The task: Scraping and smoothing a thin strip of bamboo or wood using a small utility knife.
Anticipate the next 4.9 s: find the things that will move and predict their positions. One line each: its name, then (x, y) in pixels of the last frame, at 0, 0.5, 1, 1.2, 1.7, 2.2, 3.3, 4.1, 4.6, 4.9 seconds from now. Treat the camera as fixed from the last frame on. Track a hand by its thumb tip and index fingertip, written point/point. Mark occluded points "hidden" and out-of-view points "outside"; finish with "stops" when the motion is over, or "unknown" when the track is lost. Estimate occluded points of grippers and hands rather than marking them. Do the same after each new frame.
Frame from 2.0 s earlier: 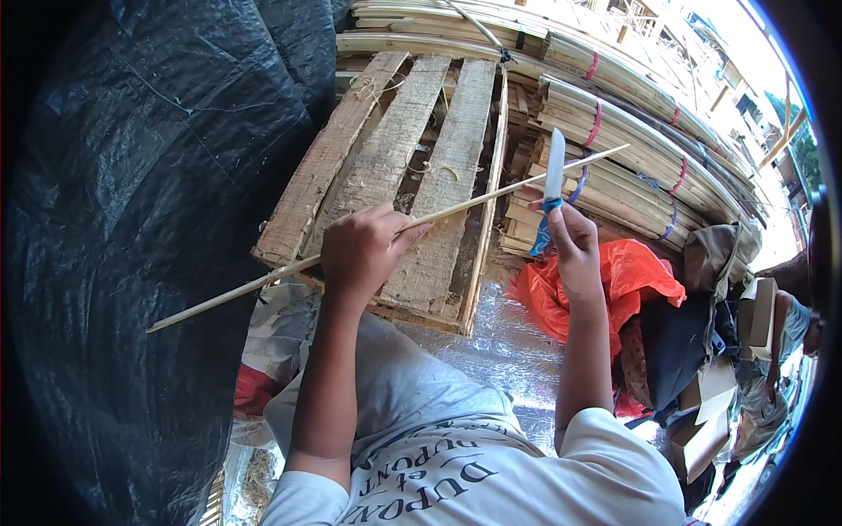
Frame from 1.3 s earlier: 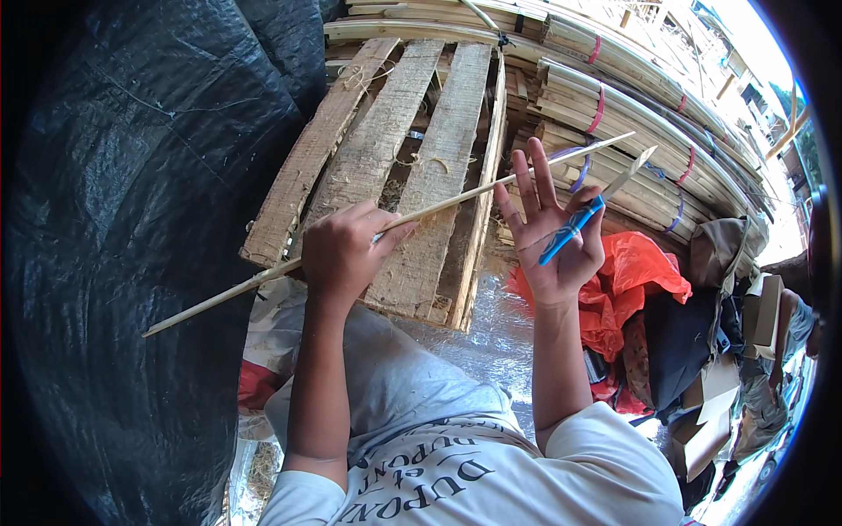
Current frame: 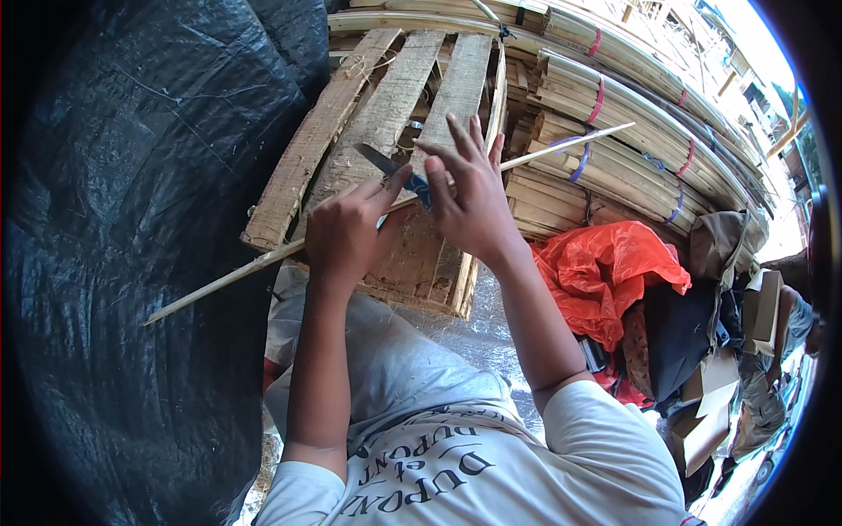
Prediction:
blue-handled knife: (405, 178) (417, 186) (410, 187) (413, 186) (421, 185) (370, 213) (379, 187) (362, 191) stops
pale bamboo strip: (392, 209) (401, 201) (396, 208) (395, 206) (398, 206) (366, 232) (341, 246) (349, 238) stops
left hand: (409, 208)/(408, 168) (412, 205)/(409, 175) (409, 210)/(406, 178) (413, 207)/(412, 176) (420, 208)/(418, 176) (371, 233)/(368, 202) (347, 258)/(343, 222) (421, 332)/(413, 262) (450, 326)/(448, 259) (444, 327)/(450, 258)
right hand: (434, 163)/(427, 142) (516, 251)/(548, 237) (536, 216)/(537, 180) (511, 200)/(505, 164) (556, 254)/(490, 209) (569, 181)/(482, 111) (385, 178)/(400, 152) (508, 160)/(379, 117) (543, 170)/(434, 112) (566, 169)/(459, 100)

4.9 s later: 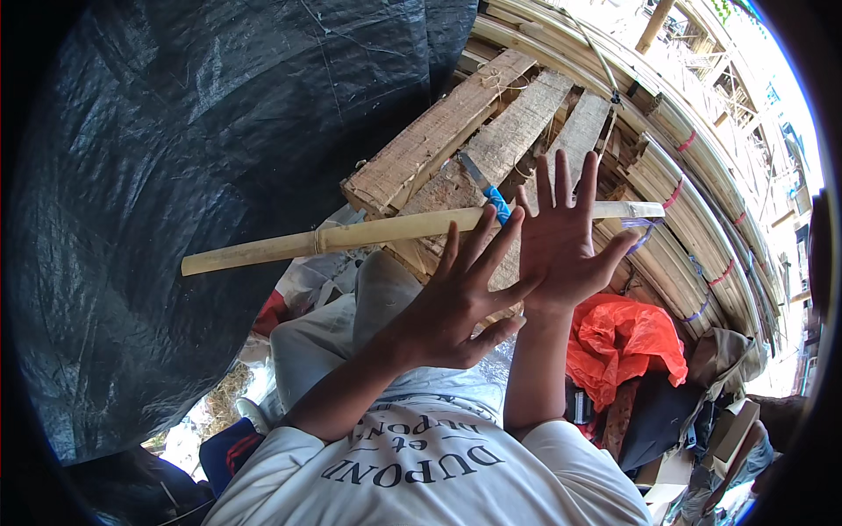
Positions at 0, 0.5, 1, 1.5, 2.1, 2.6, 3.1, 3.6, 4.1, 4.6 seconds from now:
blue-handled knife: (491, 193) (491, 193) (491, 193) (491, 193) (491, 193) (493, 190) (518, 164) (458, 168) (490, 149) (523, 167)
pale bamboo strip: (430, 224) (430, 224) (430, 224) (430, 224) (430, 224) (424, 220) (389, 226) (384, 225) (387, 206) (374, 208)
left hand: (520, 324)/(535, 274) (533, 317)/(545, 221) (569, 371)/(617, 254) (379, 330)/(462, 131) (323, 180)/(298, 116) (397, 196)/(395, 157) (363, 240)/(367, 226) (373, 235)/(371, 221) (437, 192)/(432, 184) (400, 205)/(393, 198)
right hand: (641, 243)/(584, 156) (659, 258)/(601, 153) (579, 219)/(512, 152) (417, 182)/(427, 113) (346, 103)/(302, 75) (487, 192)/(511, 194) (514, 176)/(530, 169) (468, 180)/(478, 168) (496, 159)/(507, 151) (521, 166)/(532, 157)

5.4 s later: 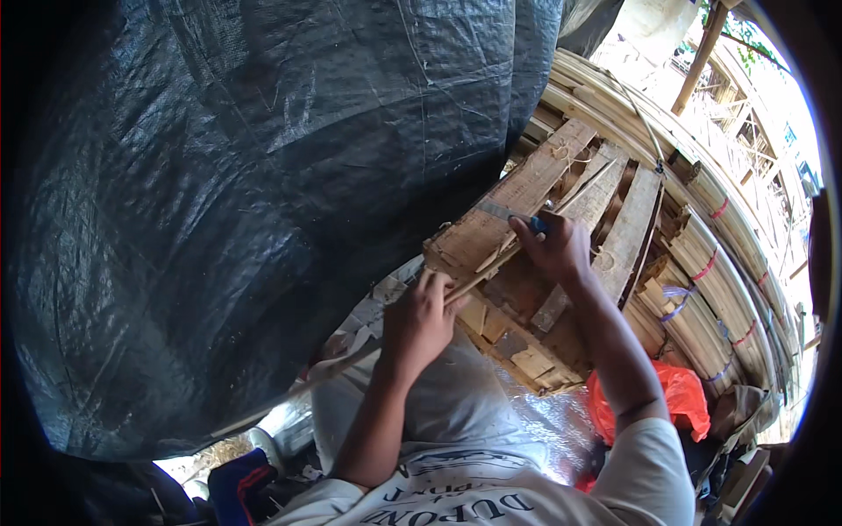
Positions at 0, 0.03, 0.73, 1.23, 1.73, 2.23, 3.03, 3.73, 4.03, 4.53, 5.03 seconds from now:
blue-handled knife: (529, 221) (528, 220) (543, 219) (527, 222) (565, 246) (566, 253) (632, 245) (637, 241) (606, 242) (620, 240) (593, 244)
pale bamboo strip: (454, 295) (452, 295) (444, 314) (441, 302) (450, 281) (480, 278) (494, 273) (498, 267) (494, 265) (490, 270) (484, 271)
left hand: (462, 294)/(457, 283) (461, 296)/(455, 285) (468, 294)/(455, 304) (460, 298)/(439, 303) (471, 284)/(465, 273) (530, 271)/(525, 261) (545, 272)/(536, 264) (546, 267)/(532, 259) (548, 262)/(529, 253) (542, 270)/(524, 262) (535, 271)/(516, 262)
right hand: (514, 221)/(536, 232) (515, 221)/(537, 232) (543, 217)/(551, 231) (526, 218)/(539, 227) (549, 256)/(564, 250) (553, 263)/(563, 254) (629, 240)/(633, 247) (631, 235)/(630, 242) (605, 240)/(605, 243) (613, 239)/(615, 239) (591, 248)/(592, 251)

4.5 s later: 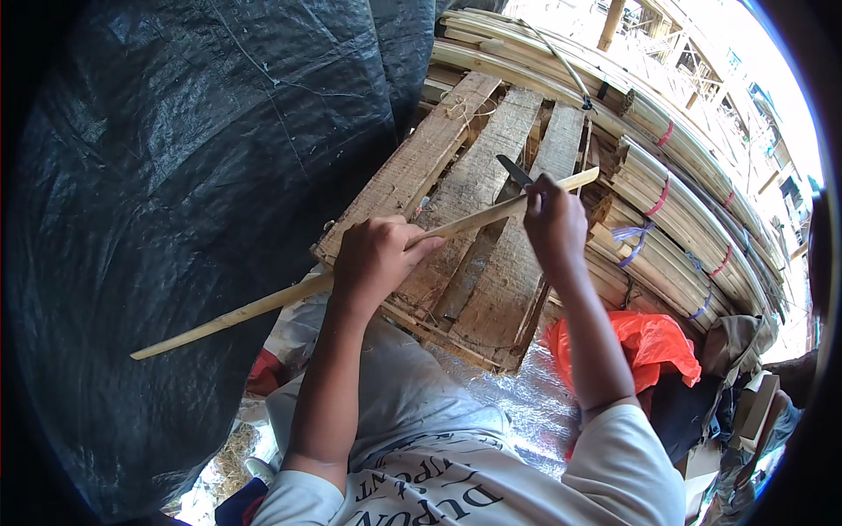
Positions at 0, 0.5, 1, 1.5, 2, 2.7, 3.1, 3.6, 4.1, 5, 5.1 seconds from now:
blue-handled knife: (533, 188) (504, 200) (534, 190) (485, 210) (621, 186) (649, 222) (651, 254) (677, 253) (583, 86) (562, 117) (581, 114)
pale bamboo strip: (389, 254) (385, 255) (393, 254) (387, 255) (456, 281) (440, 238) (461, 168) (592, 99) (551, 76) (532, 72) (547, 83)
left hand: (442, 243)/(421, 238) (435, 245)/(413, 239) (434, 247)/(412, 243) (432, 244)/(412, 239) (488, 268)/(492, 228) (455, 229)/(474, 226) (463, 163)/(489, 156) (458, 242)/(450, 200) (462, 249)/(455, 214) (469, 253)/(451, 219) (468, 256)/(457, 219)
right hand: (529, 189)/(532, 188) (507, 204)/(510, 208) (536, 192)/(538, 192) (481, 223)/(491, 201) (611, 198)/(616, 187) (639, 227)/(650, 223) (629, 254)/(640, 264) (654, 257)/(663, 273) (557, 106)/(568, 107) (560, 146)/(563, 134) (564, 138)/(572, 129)

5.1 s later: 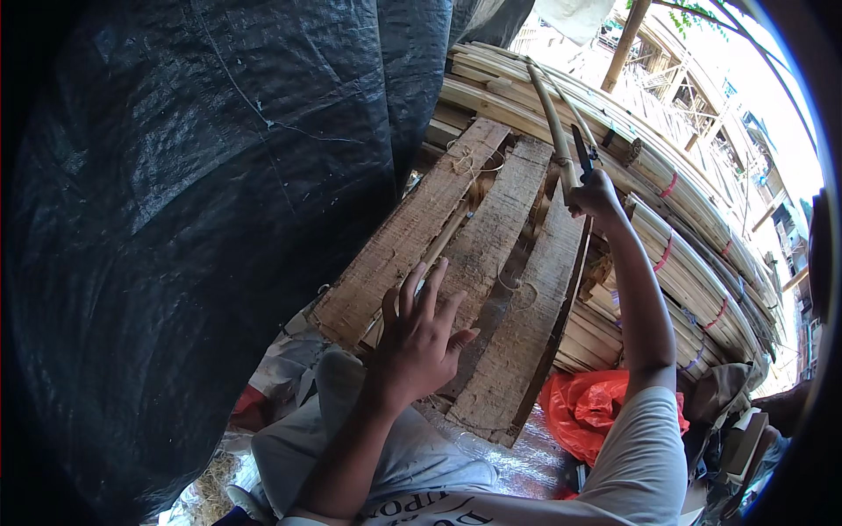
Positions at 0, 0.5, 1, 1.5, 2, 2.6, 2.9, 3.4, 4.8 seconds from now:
blue-handled knife: (588, 170) (570, 171) (540, 176) (567, 179) (619, 217) (601, 249) (638, 186) (635, 178) (666, 222)
pale bamboo strip: (558, 138) (562, 100) stops
right hand: (569, 195)/(578, 185) (561, 193)/(571, 188) (543, 184)/(546, 183) (553, 191)/(568, 202) (612, 221)/(623, 221) (602, 255)/(606, 252) (632, 196)/(637, 199) (633, 191)/(637, 191) (663, 226)/(665, 231)

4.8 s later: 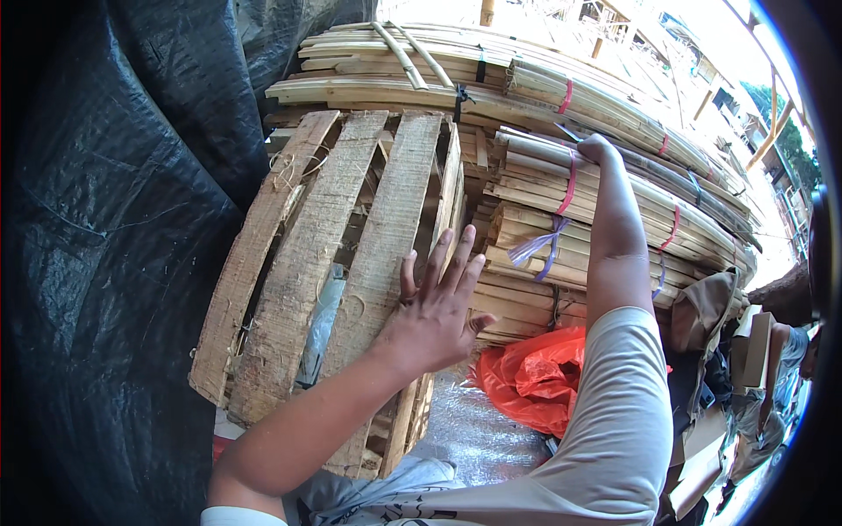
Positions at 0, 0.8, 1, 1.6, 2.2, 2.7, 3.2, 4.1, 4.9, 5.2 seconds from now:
blue-handled knife: (579, 141) (572, 135) (576, 122) (566, 120) (554, 116) (508, 110) (597, 138) (295, 258) (388, 347) (370, 345)
darker bamboo strip: hidden hidden hidden hidden hidden hidden hidden (331, 237) (290, 329) (282, 352)
right hand: (575, 146)/(581, 151) (570, 142)/(577, 143) (571, 134)/(578, 133) (564, 133)/(568, 127) (549, 128)/(554, 126) (510, 127)/(510, 125) (596, 154)/(600, 150) (294, 268)/(302, 252) (355, 342)/(378, 350) (347, 336)/(373, 345)

